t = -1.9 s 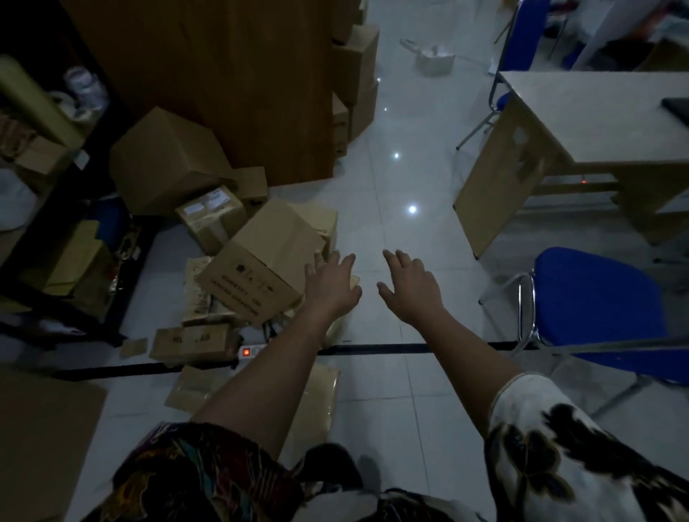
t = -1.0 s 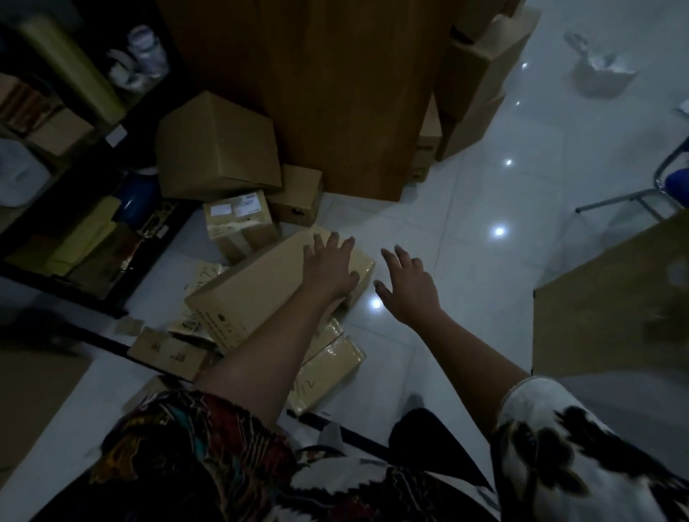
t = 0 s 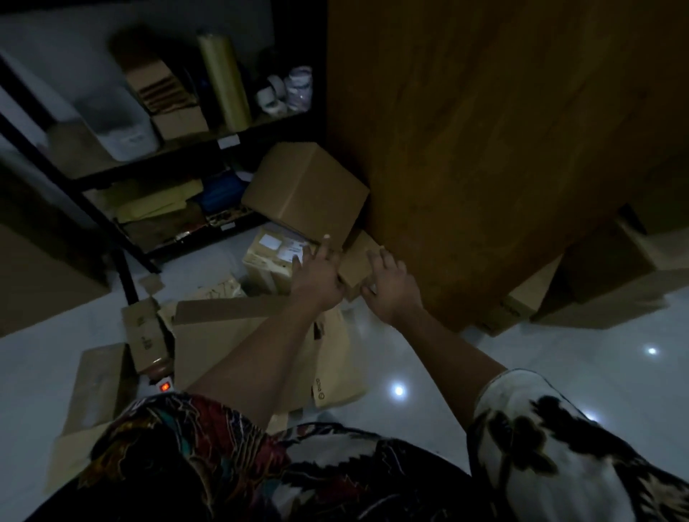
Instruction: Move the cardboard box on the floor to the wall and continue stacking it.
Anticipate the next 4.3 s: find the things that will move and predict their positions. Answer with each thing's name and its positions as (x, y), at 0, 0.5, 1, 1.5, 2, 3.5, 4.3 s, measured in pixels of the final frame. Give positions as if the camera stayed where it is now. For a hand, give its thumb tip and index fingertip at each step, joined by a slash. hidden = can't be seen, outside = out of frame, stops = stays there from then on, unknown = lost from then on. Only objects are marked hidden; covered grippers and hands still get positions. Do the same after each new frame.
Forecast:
plain cardboard box with dark taped seam: (307, 194) (307, 194) (307, 194) (307, 194) (307, 194) (295, 191) (279, 193)
left hand: (344, 281)/(338, 247) (324, 211)/(312, 180) (340, 173)/(321, 149) (351, 182)/(334, 157) (324, 175)/(317, 149) (268, 205)/(259, 175) (279, 210)/(254, 202)
right hand: (361, 280)/(371, 246) (332, 202)/(332, 167) (342, 170)/(332, 139) (353, 169)/(346, 141) (336, 166)/(330, 145) (307, 205)/(289, 176) (300, 197)/(282, 191)

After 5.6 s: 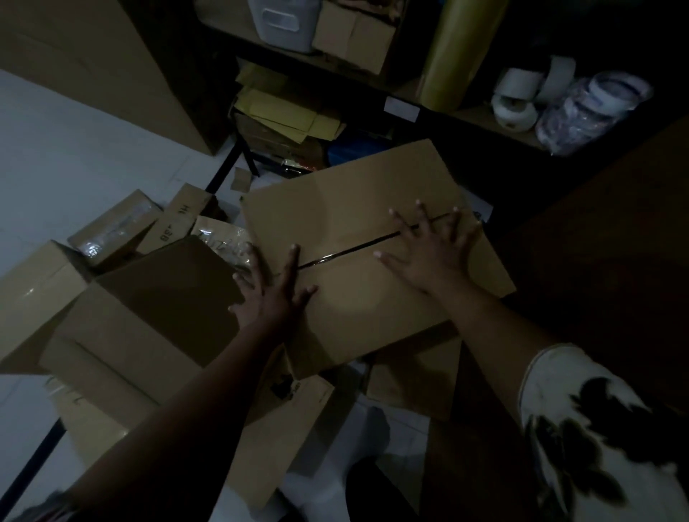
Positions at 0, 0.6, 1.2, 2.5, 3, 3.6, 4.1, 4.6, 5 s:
plain cardboard box with dark taped seam: (371, 256) (372, 254) (371, 290) hidden hidden hidden hidden outside outside
right hand: (377, 251)/(395, 207) (401, 239)/(416, 189) (412, 268)/(436, 222) unknown

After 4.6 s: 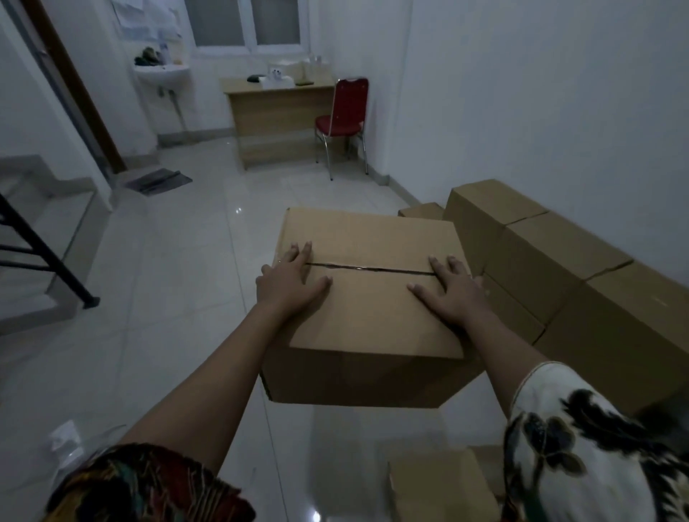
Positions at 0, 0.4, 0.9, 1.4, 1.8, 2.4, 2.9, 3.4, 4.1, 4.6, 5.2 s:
plain cardboard box with dark taped seam: (369, 305) (382, 272) (463, 254) (566, 272) (625, 288) (681, 307) outside outside (677, 333) outside outside
left hand: (329, 277)/(307, 241) (342, 212)/(331, 187) (441, 169)/(436, 154) (534, 159)/(538, 145) (583, 158)/(593, 146) (641, 167)/(651, 165) outside outside outside (675, 239)/outside (653, 239)/outside
right hand: (411, 284)/(432, 258) (406, 228)/(430, 214) (489, 192)/(517, 187) (580, 178)/(624, 184) (627, 183)/(677, 188) outside outside outside outside outside outside

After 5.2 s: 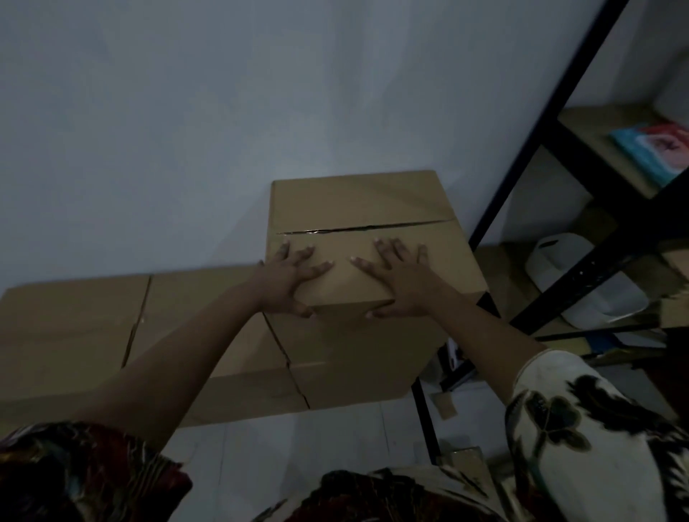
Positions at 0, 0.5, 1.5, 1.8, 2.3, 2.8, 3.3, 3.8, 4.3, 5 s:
plain cardboard box with dark taped seam: (368, 264) (367, 259) (387, 279) stops
left hand: (311, 316)/(330, 258) (354, 287)/(348, 249) outside outside outside outside outside outside outside outside
right hand: (367, 315)/(355, 253) (366, 313)/(363, 259) outside outside outside outside unknown

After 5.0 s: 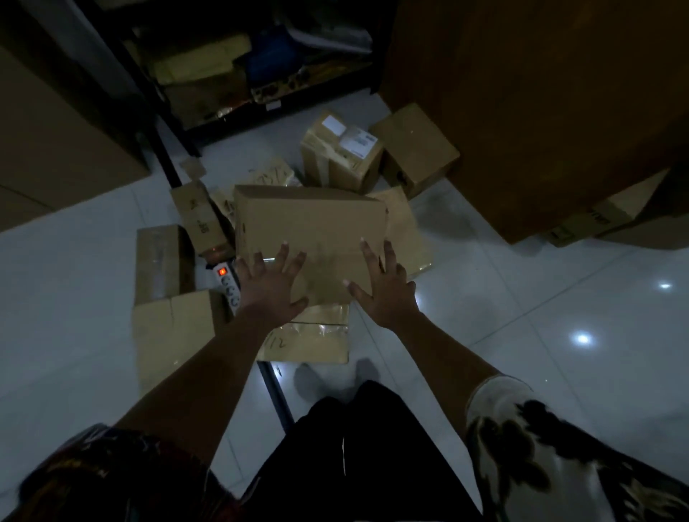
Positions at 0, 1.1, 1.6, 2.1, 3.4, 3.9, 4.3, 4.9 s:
cardboard box with printed side and clear tape: (310, 245) (316, 244) (306, 243) (304, 221) (218, 246) (30, 349) outside outside
left hand: (310, 295)/(301, 246) (296, 286)/(282, 251) (294, 280)/(277, 249) (288, 226)/(260, 205) (151, 280)/(38, 270) outside outside outside
right hand: (345, 280)/(364, 238) (347, 266)/(365, 243) (340, 255)/(366, 233) (338, 214)/(360, 190) (215, 180)/(240, 117) outside outside outside

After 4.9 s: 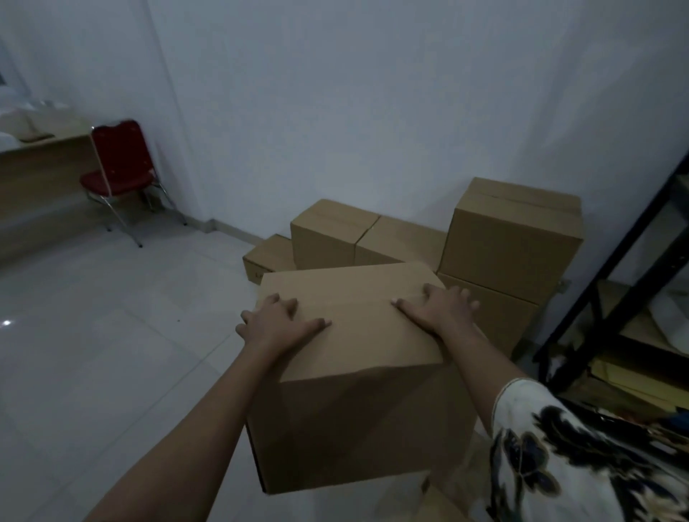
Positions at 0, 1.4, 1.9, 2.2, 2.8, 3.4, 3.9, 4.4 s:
cardboard box with printed side and clear tape: (357, 368) (354, 186) (395, 181) (400, 187) (398, 188) (396, 182) (403, 183) (405, 185)
left hand: (326, 319)/(294, 301) (346, 162)/(339, 156) (386, 162)/(381, 158) (389, 169)/(385, 166) (389, 173)/(387, 167) (376, 172)/(384, 171) (389, 173)/(393, 169) (393, 176)/(395, 170)
right hand: (393, 298)/(426, 292) (388, 161)/(413, 168) (424, 163)/(445, 168) (426, 172)/(447, 175) (423, 177)/(439, 177) (387, 193)/(404, 178) (393, 206)/(412, 179) (400, 208)/(414, 179)

